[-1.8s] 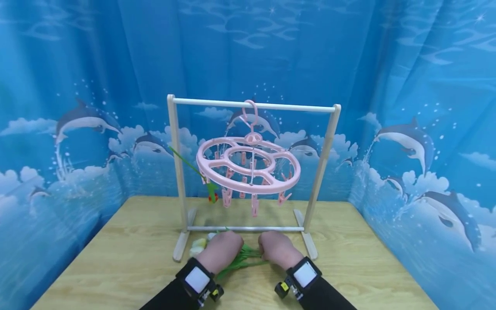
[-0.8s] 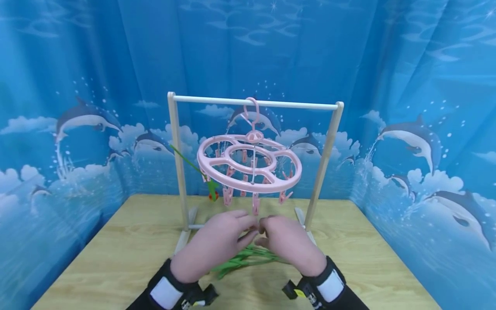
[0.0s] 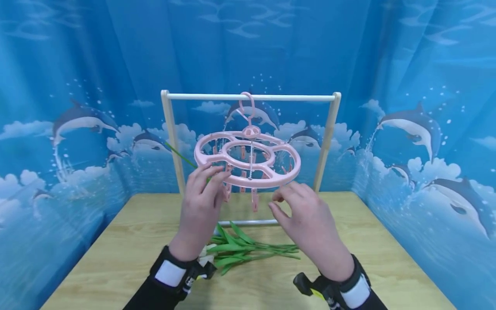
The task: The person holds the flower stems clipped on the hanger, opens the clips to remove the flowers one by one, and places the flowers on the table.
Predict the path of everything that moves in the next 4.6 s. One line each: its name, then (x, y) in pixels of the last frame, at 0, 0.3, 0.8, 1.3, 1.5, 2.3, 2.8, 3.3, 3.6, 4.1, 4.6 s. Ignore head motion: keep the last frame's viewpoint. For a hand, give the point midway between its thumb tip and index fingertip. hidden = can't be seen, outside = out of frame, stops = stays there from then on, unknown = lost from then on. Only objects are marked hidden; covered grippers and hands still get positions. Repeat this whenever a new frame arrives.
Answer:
red and yellow tulip: (191, 164) (192, 165) (194, 171) (189, 170) (189, 167) (182, 171) (189, 173) (187, 174) (181, 179) (197, 176) (208, 177)
left hand: (225, 180) (229, 181) (238, 186) (226, 180) (223, 180) (235, 187) (235, 187) (239, 189) (240, 190) (241, 190) (245, 197)
right hand: (270, 205) (263, 192) (259, 187) (262, 186) (264, 184) (261, 185) (261, 185) (254, 186) (255, 186) (257, 185) (253, 190)

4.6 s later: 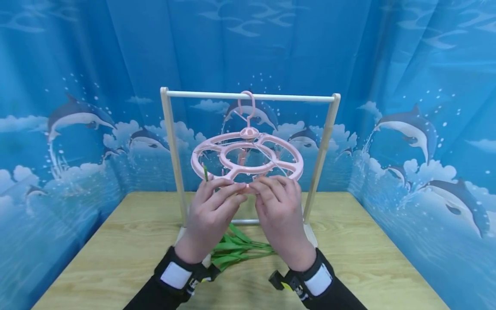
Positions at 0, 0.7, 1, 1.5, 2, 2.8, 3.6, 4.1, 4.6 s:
red and yellow tulip: (206, 176) (225, 195) (228, 194) (231, 192) (233, 201) (234, 206) (241, 208) stops
left hand: (243, 196) (212, 185) (219, 181) (232, 185) (233, 185) (227, 181) (233, 186) (218, 179) (225, 182)
right hand: (252, 188) (260, 184) (260, 184) (253, 188) (255, 184) (259, 184) (261, 185) (263, 184) (265, 182)

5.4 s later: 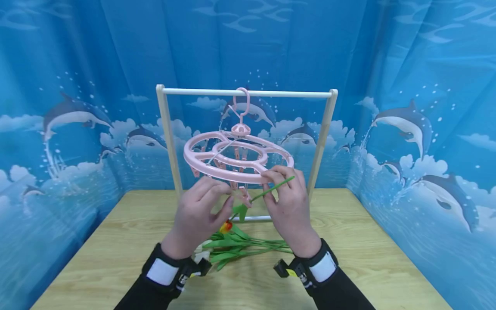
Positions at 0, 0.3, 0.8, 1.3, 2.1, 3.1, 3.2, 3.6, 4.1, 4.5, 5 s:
left hand: (233, 194) (240, 211) (249, 208) (255, 210) (246, 204) stops
right hand: (262, 178) (261, 179) (260, 180) (260, 180) (304, 169) (256, 184) (254, 186) (252, 188) (254, 193) stops

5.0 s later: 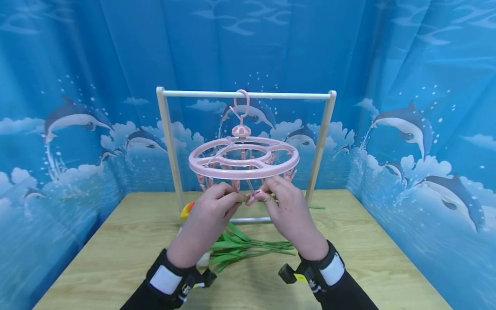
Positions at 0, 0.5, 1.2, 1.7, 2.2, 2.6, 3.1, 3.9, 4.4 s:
red and yellow tulip: (244, 199) (244, 200) (244, 201) (244, 201) (244, 201) (244, 203) (244, 205) (244, 208) (244, 210)
right hand: (256, 197) (259, 190) (253, 190) (265, 202) (268, 206) (266, 207) (265, 208) (266, 211) (265, 213)

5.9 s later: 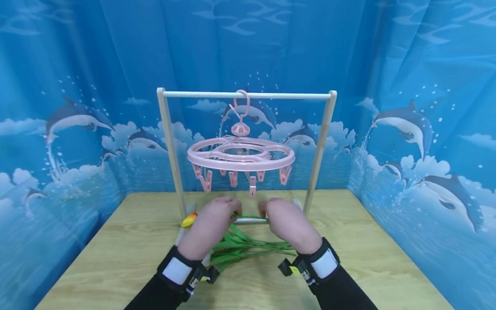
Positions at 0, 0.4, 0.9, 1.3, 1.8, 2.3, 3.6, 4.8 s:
red and yellow tulip: (243, 216) (243, 217) (243, 221) (243, 222) (244, 224) (245, 227) (246, 232) (246, 240)
left hand: (237, 219) (238, 221) (237, 223) (238, 225) (238, 227) (241, 230) (241, 234) (241, 239)
right hand: (266, 219) (265, 221) (265, 223) (264, 225) (263, 226) (264, 227) (266, 234) (264, 240)

